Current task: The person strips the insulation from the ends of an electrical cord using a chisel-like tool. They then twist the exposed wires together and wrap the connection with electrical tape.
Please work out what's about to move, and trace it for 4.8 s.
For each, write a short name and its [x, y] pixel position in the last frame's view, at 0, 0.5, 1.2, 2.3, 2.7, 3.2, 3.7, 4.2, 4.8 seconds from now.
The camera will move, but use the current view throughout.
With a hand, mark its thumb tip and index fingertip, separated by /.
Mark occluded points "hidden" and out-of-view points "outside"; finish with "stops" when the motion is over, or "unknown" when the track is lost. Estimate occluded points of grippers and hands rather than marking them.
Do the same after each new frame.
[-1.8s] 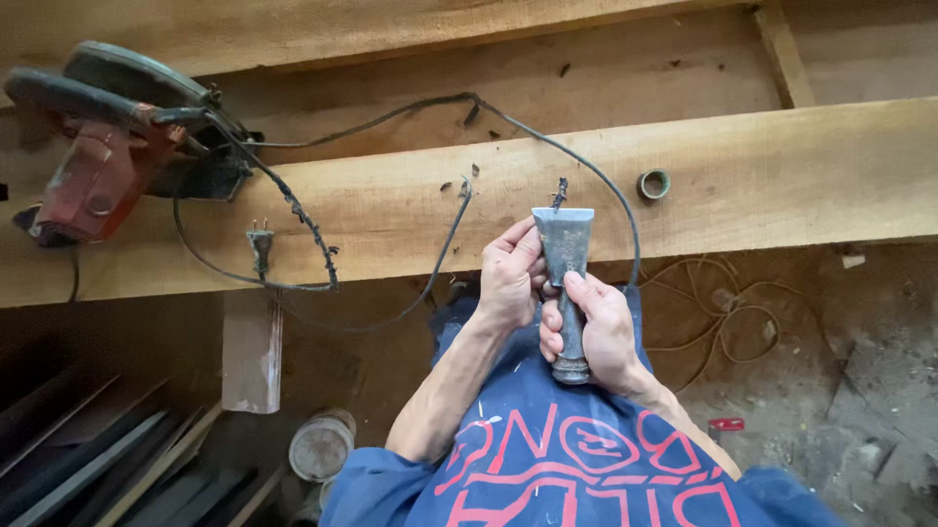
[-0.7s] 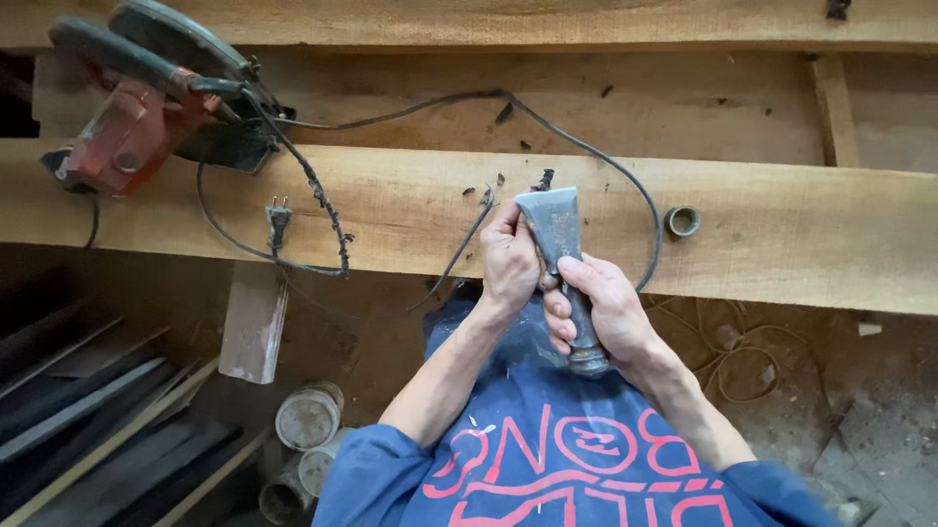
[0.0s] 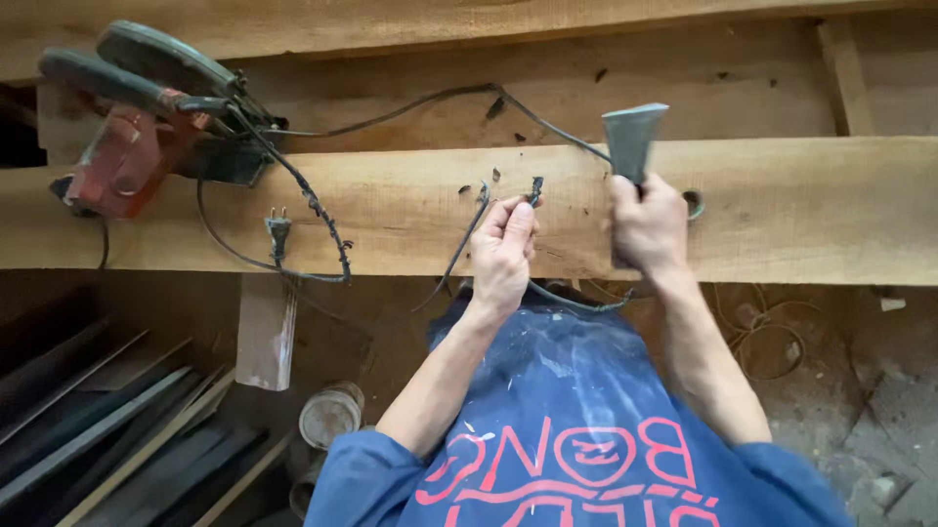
wide-bladed metal chisel: [630, 186] [592, 186] [592, 186] [592, 186] [592, 186] [585, 144] [557, 262] [551, 257] [536, 285]
black power cord of the circular saw: [566, 136] [559, 128] [558, 134] [540, 155] [668, 149] [543, 113] [555, 123] [538, 117] [546, 118]
left hand: [523, 210]/[537, 206] [533, 223]/[529, 249] [551, 234]/[542, 227] [548, 240]/[533, 214] [524, 210]/[528, 209] [490, 204]/[514, 203] [503, 199]/[505, 189] [498, 200]/[507, 191] [510, 213]/[514, 202]
right hand: [617, 181]/[620, 189] [554, 205]/[551, 223] [573, 214]/[574, 238] [561, 227]/[557, 220] [549, 229]/[558, 225] [585, 168]/[614, 142] [579, 240]/[558, 287] [571, 254]/[554, 248] [544, 247]/[524, 268]

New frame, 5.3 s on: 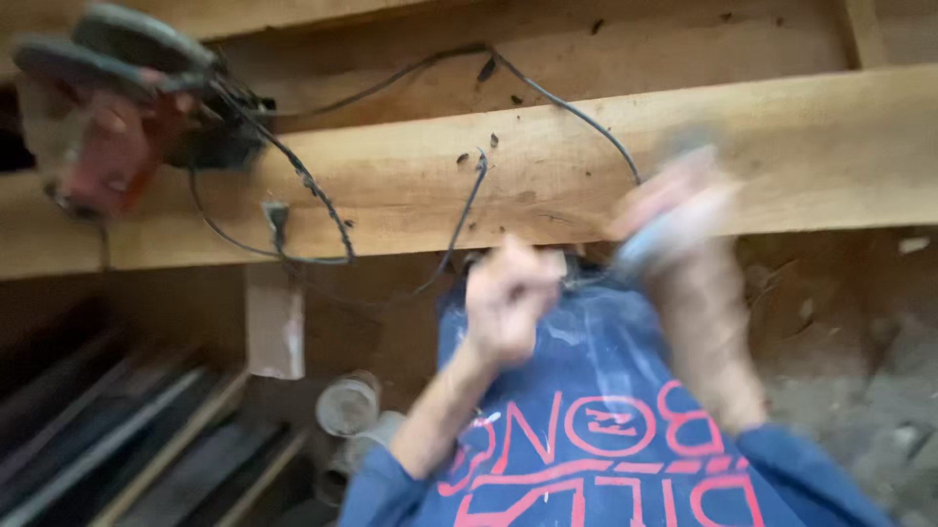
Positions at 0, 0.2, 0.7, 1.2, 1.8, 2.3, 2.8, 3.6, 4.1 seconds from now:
wide-bladed metal chisel: [667, 205] [753, 159] [561, 267] [662, 158] [582, 138] stops
black power cord of the circular saw: [563, 104] [550, 116] [538, 110] [536, 107] stops
left hand: [540, 272]/[544, 275] [478, 206]/[483, 196] [502, 198]/[508, 184] [494, 209]/[500, 194] [510, 199]/[518, 187] [493, 186]/[500, 188] [532, 222]/[517, 177] [520, 207]/[504, 200] [519, 216]/[515, 206]
right hand: [671, 170]/[650, 191] [783, 129]/[757, 159] [550, 232]/[543, 253] [650, 126]/[649, 149] [523, 201]/[524, 184] [530, 226]/[526, 208] [557, 204]/[552, 192] [533, 255]/[525, 249] [540, 232]/[538, 211]

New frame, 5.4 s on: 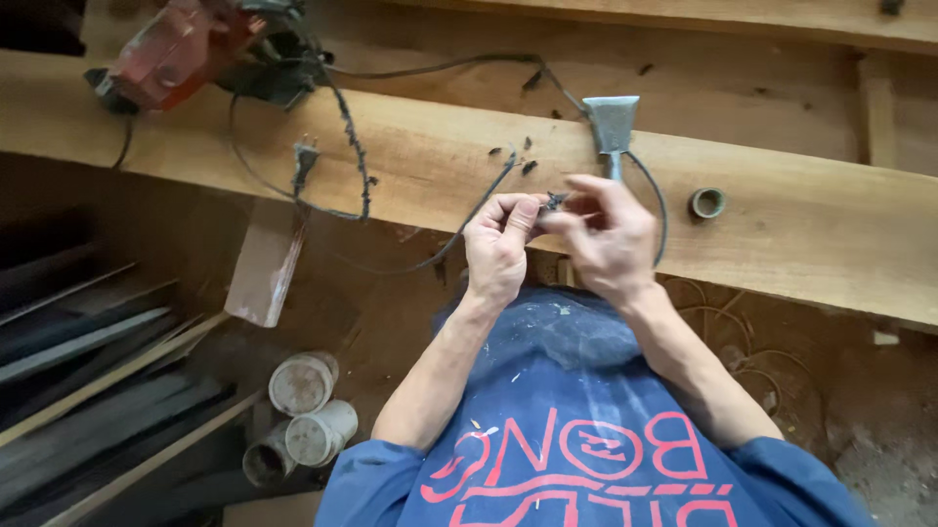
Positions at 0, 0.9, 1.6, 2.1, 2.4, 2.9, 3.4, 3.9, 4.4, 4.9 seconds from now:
wide-bladed metal chisel: [613, 154] [613, 154] [613, 154] [617, 162] [658, 153] [661, 165] [607, 145] [620, 109] [617, 135] [592, 140]
black power cord of the circular saw: [579, 107] [578, 104] [606, 110] [580, 114] [584, 117] [600, 126] [588, 115] stops
left hand: [527, 201]/[539, 201] [589, 209]/[593, 240] [588, 186]/[588, 224] [567, 176]/[566, 196] [565, 173]/[555, 189] [557, 176]/[553, 171] [558, 184]/[554, 184] stops
right hand: [560, 212]/[573, 188] [610, 196]/[598, 210] [679, 194]/[658, 193] [603, 205]/[637, 177] [672, 191]/[704, 176] [683, 169]/[708, 130] [602, 118]/[623, 119] [628, 132]/[657, 61] [611, 112]/[641, 100] [581, 121]/[610, 115]

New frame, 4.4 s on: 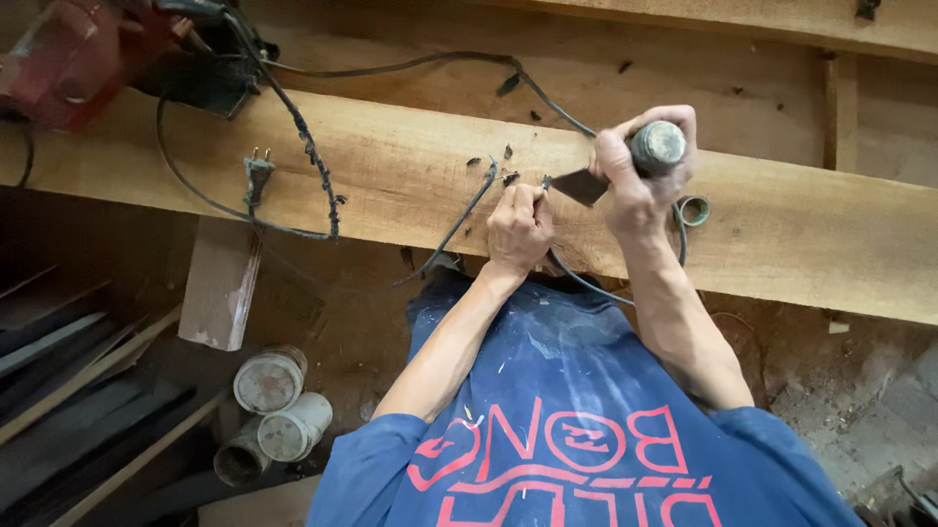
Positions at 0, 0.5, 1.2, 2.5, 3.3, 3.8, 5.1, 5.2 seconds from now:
wide-bladed metal chisel: [616, 167] [588, 167] [579, 174] [552, 165] [619, 183] [640, 187] [710, 224] [691, 214]
black power cord of the circular saw: [569, 117] [568, 118] [568, 116] [538, 102] [565, 103] [622, 133] [613, 124] [577, 111]
left hand: [542, 192]/[538, 195] [544, 195]/[538, 195] [560, 189]/[546, 191] [557, 183]/[564, 170] [557, 178]/[550, 166] [567, 185]/[558, 186] [578, 184]/[581, 182] [590, 203]/[602, 195]
right hand: [605, 135]/[637, 124] [571, 141]/[602, 136] [553, 152]/[585, 146] [533, 163]/[553, 123] [651, 218]/[631, 197] [579, 208]/[602, 198] [626, 215]/[649, 220] [617, 213]/[645, 215]

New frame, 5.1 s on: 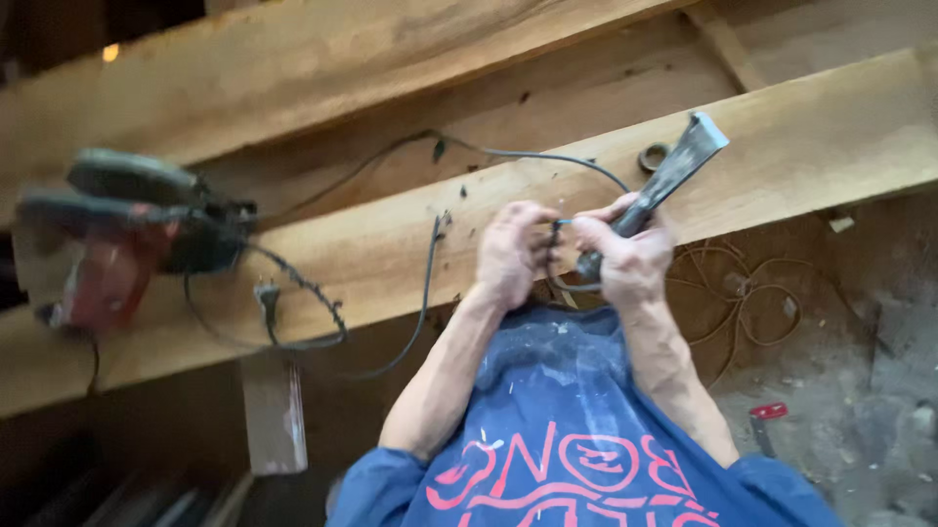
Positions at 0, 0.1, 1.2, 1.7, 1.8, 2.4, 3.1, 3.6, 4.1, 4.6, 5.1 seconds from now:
wide-bladed metal chisel: [651, 198] [630, 196] [592, 265] [564, 289] [563, 290] [618, 298] [610, 244] [619, 244] [613, 253] [575, 306] [570, 290]
black power cord of the circular saw: [535, 155] [502, 160] [528, 162] [536, 163] [536, 161] [535, 163] [529, 173] stops
left hand: [534, 212]/[538, 208] [550, 223]/[559, 211] [523, 220]/[527, 214] [537, 224]/[539, 221] [536, 224]/[541, 222] [552, 234]/[557, 243] [544, 236]/[550, 239] [543, 242]/[553, 259] [544, 238]/[546, 240] [540, 238]/[538, 231] [541, 241]/[544, 228]
right hand: [580, 221]/[601, 216] [572, 222]/[596, 214] [592, 271]/[577, 268] [563, 301]/[556, 313] [563, 302]/[558, 314] [630, 264]/[614, 281] [567, 233]/[578, 236] [570, 240]/[578, 243] [578, 244]/[592, 234] [562, 306]/[565, 254] [555, 293]/[577, 242]

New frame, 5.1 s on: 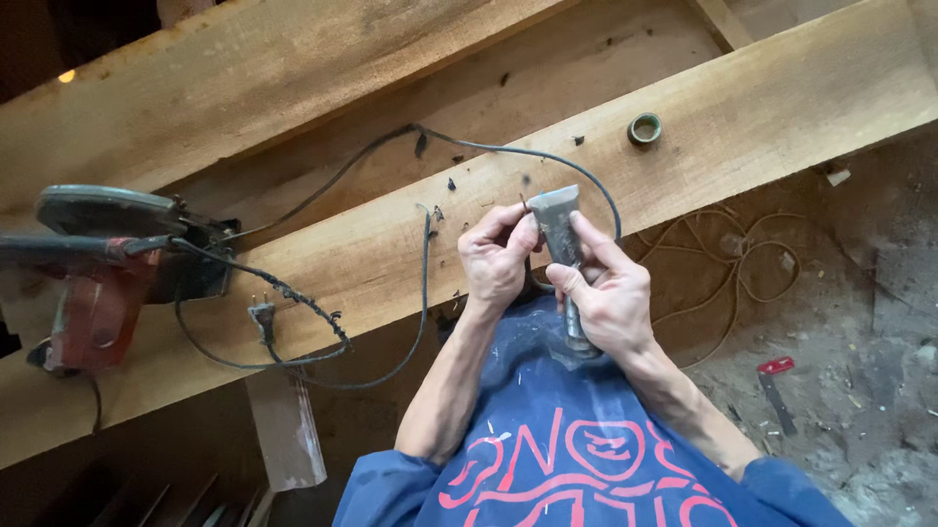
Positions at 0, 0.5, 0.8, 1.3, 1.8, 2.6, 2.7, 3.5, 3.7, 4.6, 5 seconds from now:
wide-bladed metal chisel: [569, 269] [592, 235] [557, 265] [562, 251] [576, 265] [592, 223] [592, 224] [571, 300] [566, 293] [556, 284] [599, 236]
left hand: [534, 222]/[536, 208] [512, 206]/[515, 198] [509, 210]/[511, 201] [516, 209]/[517, 199] [511, 207]/[515, 202] [528, 225]/[536, 226] [532, 226]/[538, 224] [523, 225]/[522, 220] [525, 229]/[525, 220] [511, 225]/[516, 216] [501, 224]/[505, 213]
right hand: [553, 275]/[572, 218] [578, 240]/[581, 185] [544, 270]/[539, 215] [543, 265]/[561, 208] [560, 267]/[567, 204] [554, 213]/[573, 166] [550, 214]/[569, 170] [551, 257]/[527, 234] [549, 248]/[537, 223] [533, 245]/[523, 215] [582, 190]/[573, 167]

